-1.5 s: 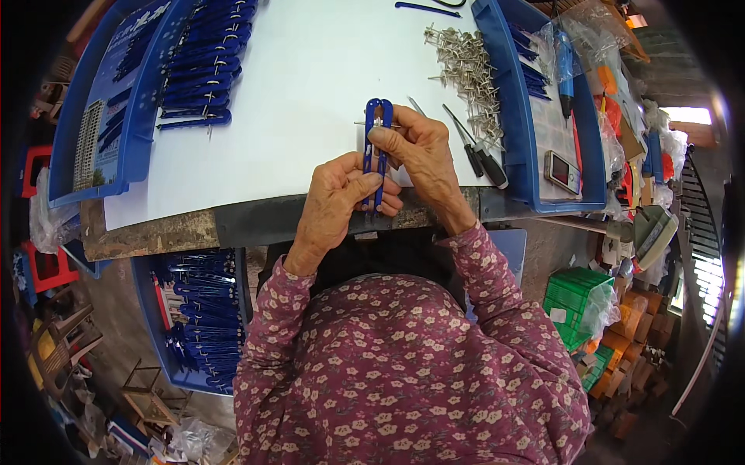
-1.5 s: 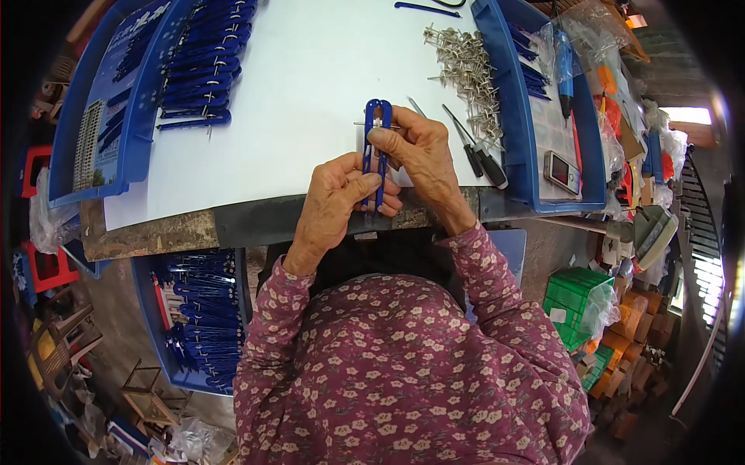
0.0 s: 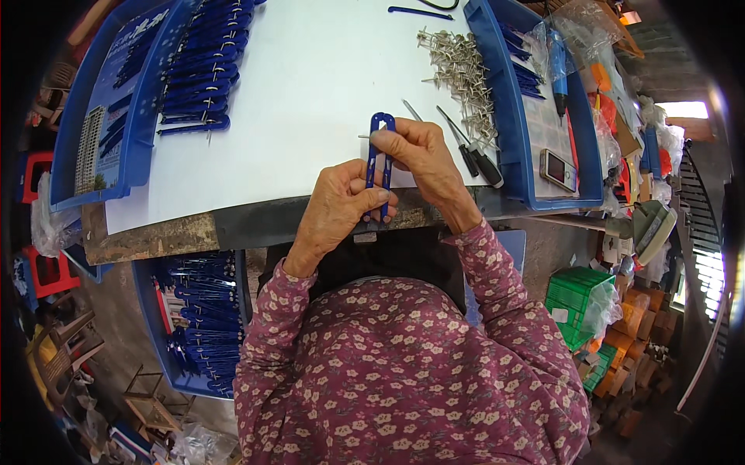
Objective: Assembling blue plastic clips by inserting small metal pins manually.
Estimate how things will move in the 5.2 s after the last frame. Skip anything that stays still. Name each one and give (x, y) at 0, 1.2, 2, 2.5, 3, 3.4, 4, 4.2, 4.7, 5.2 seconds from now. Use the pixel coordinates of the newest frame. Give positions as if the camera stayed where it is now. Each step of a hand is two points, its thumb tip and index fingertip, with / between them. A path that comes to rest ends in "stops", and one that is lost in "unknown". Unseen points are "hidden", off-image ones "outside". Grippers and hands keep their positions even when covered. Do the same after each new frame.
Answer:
blue two-legged clip assembly: (380, 163) (377, 161) (379, 161) (375, 161) (376, 159) (376, 162) (327, 200) (318, 204) (312, 212) (296, 212)
left hand: (387, 191)/(385, 185) (384, 188)/(389, 177) (384, 187)/(385, 183) (382, 183)/(385, 176) (379, 181)/(384, 176) (377, 177)/(382, 175) (313, 228)/(312, 194) (298, 231)/(300, 198) (285, 225)/(294, 199) (266, 225)/(276, 198)
right hand: (379, 134)/(379, 152) (370, 147)/(367, 130) (384, 135)/(379, 145) (372, 140)/(372, 144) (378, 132)/(376, 142) (396, 119)/(382, 127) (358, 176)/(347, 170) (351, 183)/(340, 177) (353, 214)/(341, 190) (330, 223)/(316, 195)

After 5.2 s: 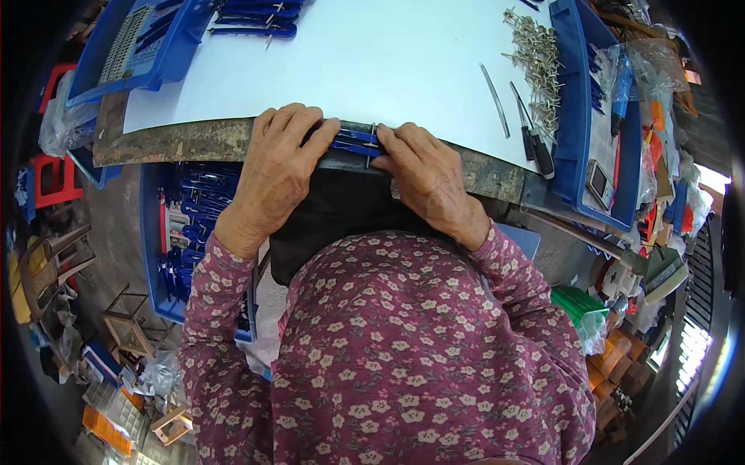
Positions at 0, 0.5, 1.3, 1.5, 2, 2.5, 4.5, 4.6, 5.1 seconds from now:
blue two-legged clip assembly: (349, 142) (271, 136) (251, 150) (260, 125) (259, 56) (261, 54) (243, 55) stops
left hand: (311, 149)/(331, 121) (246, 147)/(255, 120) (237, 169)/(237, 157) (241, 144)/(243, 134) (244, 62)/(247, 37) (209, 36)/(217, 13) (180, 36)/(177, 32) (180, 37)/(179, 32) (140, 0)/outside
right hand: (382, 164)/(377, 129) (301, 149)/(308, 135) (288, 147)/(281, 124) (295, 122)/(294, 108) (281, 53)/(284, 64) (295, 49)/(298, 49) (515, 61)/(514, 56) (518, 62)/(517, 57) (505, 117)/(500, 108)

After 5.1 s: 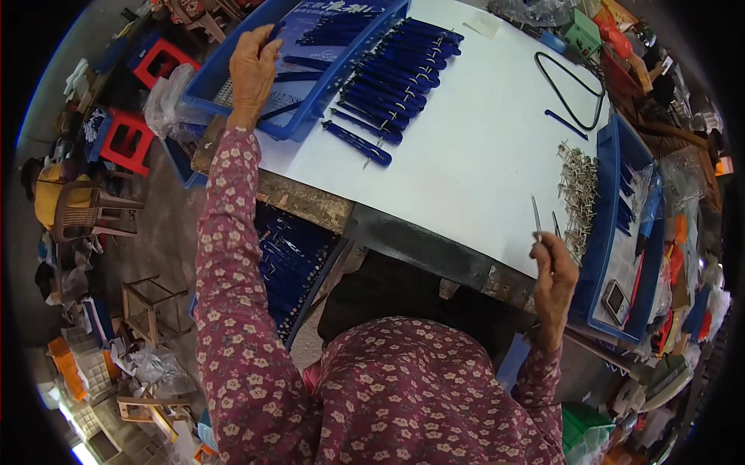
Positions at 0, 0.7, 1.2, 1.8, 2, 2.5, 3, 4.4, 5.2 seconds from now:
blue plastic clip leg: (275, 33) (466, 256) (480, 260) (484, 259) stops
metal pin with thumbwheel: (538, 236) (493, 253) (505, 257) (511, 254) (511, 255) (512, 259) (510, 264) (503, 269) (503, 272)
left hand: (281, 46)/(279, 32) (479, 232)/(486, 236) (490, 233)/(500, 239) (494, 232)/(505, 244) (495, 235)/(502, 247) (501, 240)/(504, 251) (505, 251)/(505, 256) (501, 265)/(502, 260) (504, 267)/(504, 262)
right hand: (541, 246)/(540, 237) (501, 263)/(490, 262) (511, 264)/(498, 258) (521, 260)/(504, 259) (521, 260)/(504, 260) (521, 263)/(505, 263) (519, 268)/(504, 267) (508, 274)/(498, 271) (506, 277)/(509, 268)

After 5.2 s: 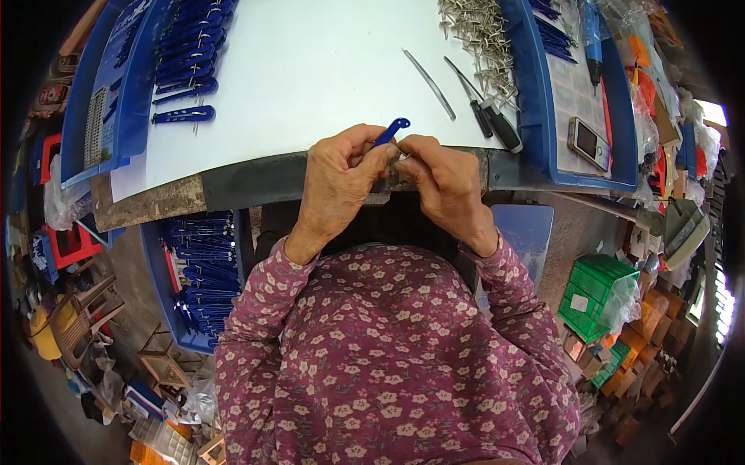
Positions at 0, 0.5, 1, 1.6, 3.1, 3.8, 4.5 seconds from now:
blue plastic clip leg: (367, 155) (363, 155) (359, 153) (351, 149) (347, 128) (368, 85) (387, 152)
metal pin with thumbwheel: (398, 155) (397, 157) (392, 157) (383, 155) (379, 130) (398, 143) (432, 168)
left hand: (393, 148)/(395, 142) (390, 147)/(392, 147) (387, 150)/(389, 147) (378, 143)/(382, 145) (367, 128)/(371, 131) (340, 78)/(383, 74) (377, 115)/(402, 52)
right hand: (406, 158)/(403, 146) (398, 162)/(401, 149) (395, 166)/(388, 151) (386, 159)/(380, 151) (375, 137)/(373, 133) (400, 154)/(398, 137) (434, 183)/(437, 155)

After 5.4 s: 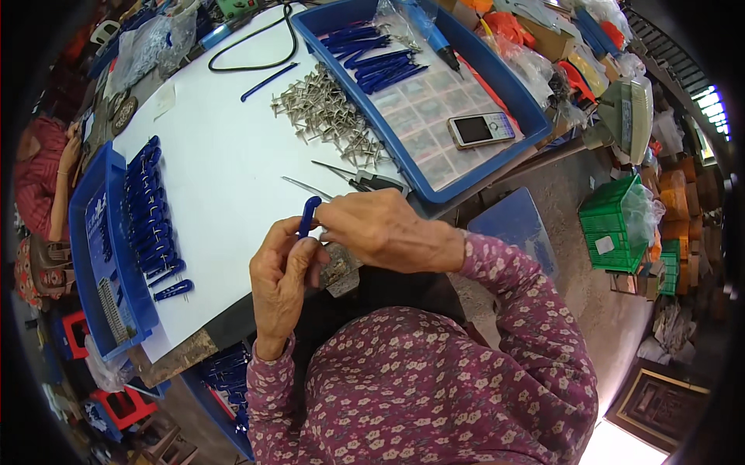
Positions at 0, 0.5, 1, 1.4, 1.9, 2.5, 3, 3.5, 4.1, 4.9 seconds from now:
blue plastic clip leg: (303, 236) (295, 237) (288, 250) (283, 259) (270, 264) (269, 274) stops
metal pin with thumbwheel: (307, 244) (316, 225) (307, 238) (301, 247) (288, 254) (276, 250) (268, 251) stops
blue plastic clip leg with knob: hidden hidden hidden hidden (388, 77) (323, 209) (308, 248) (304, 248) (301, 254) (298, 255)
right hand: (331, 235)/(327, 218) (396, 79)/(394, 73) (394, 89)/(389, 81) (398, 89)/(391, 84) (402, 83)/(395, 75) (313, 193)/(310, 193) (291, 222)/(272, 235) (291, 221)/(274, 231) (286, 228)/(271, 237) (291, 236)/(279, 228)

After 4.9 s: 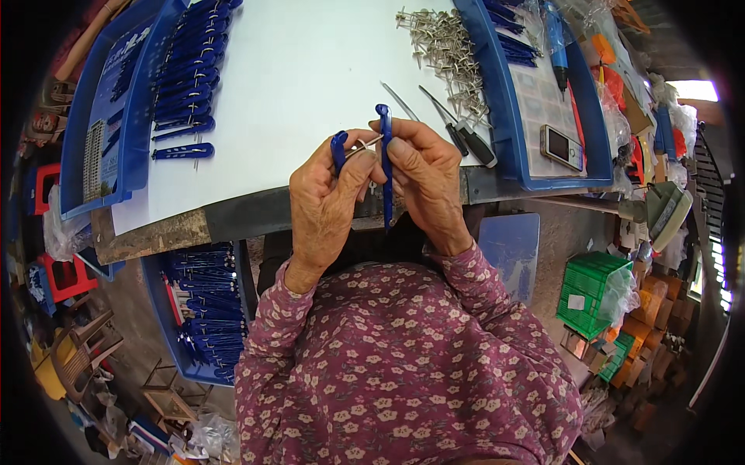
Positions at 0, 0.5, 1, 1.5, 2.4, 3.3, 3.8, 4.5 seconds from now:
blue plastic clip leg: (341, 172) (370, 191) (382, 190) (374, 174) (374, 168) (385, 170) (380, 149) (366, 110)
metal pin with thumbwheel: (363, 145) (389, 156) (401, 158) (395, 148) (390, 139) hidden hidden hidden
blue plastic clip leg with knob: (387, 166) (415, 179) (430, 170) (430, 177) (425, 167) (426, 176) (436, 187) (385, 65)
left hand: (369, 152)/(376, 138) (392, 157)/(404, 154) (418, 163)/(418, 163) (415, 146)/(415, 144) (415, 137)/(416, 134) (422, 141)/(426, 143) (425, 141)/(422, 151) (390, 109)/(386, 111)
right hand: (395, 142)/(376, 128) (419, 155)/(413, 148) (429, 160)/(435, 151) (435, 149)/(425, 135) (430, 143)/(423, 121) (446, 150)/(448, 126) (457, 153)/(440, 132) (403, 88)/(399, 104)

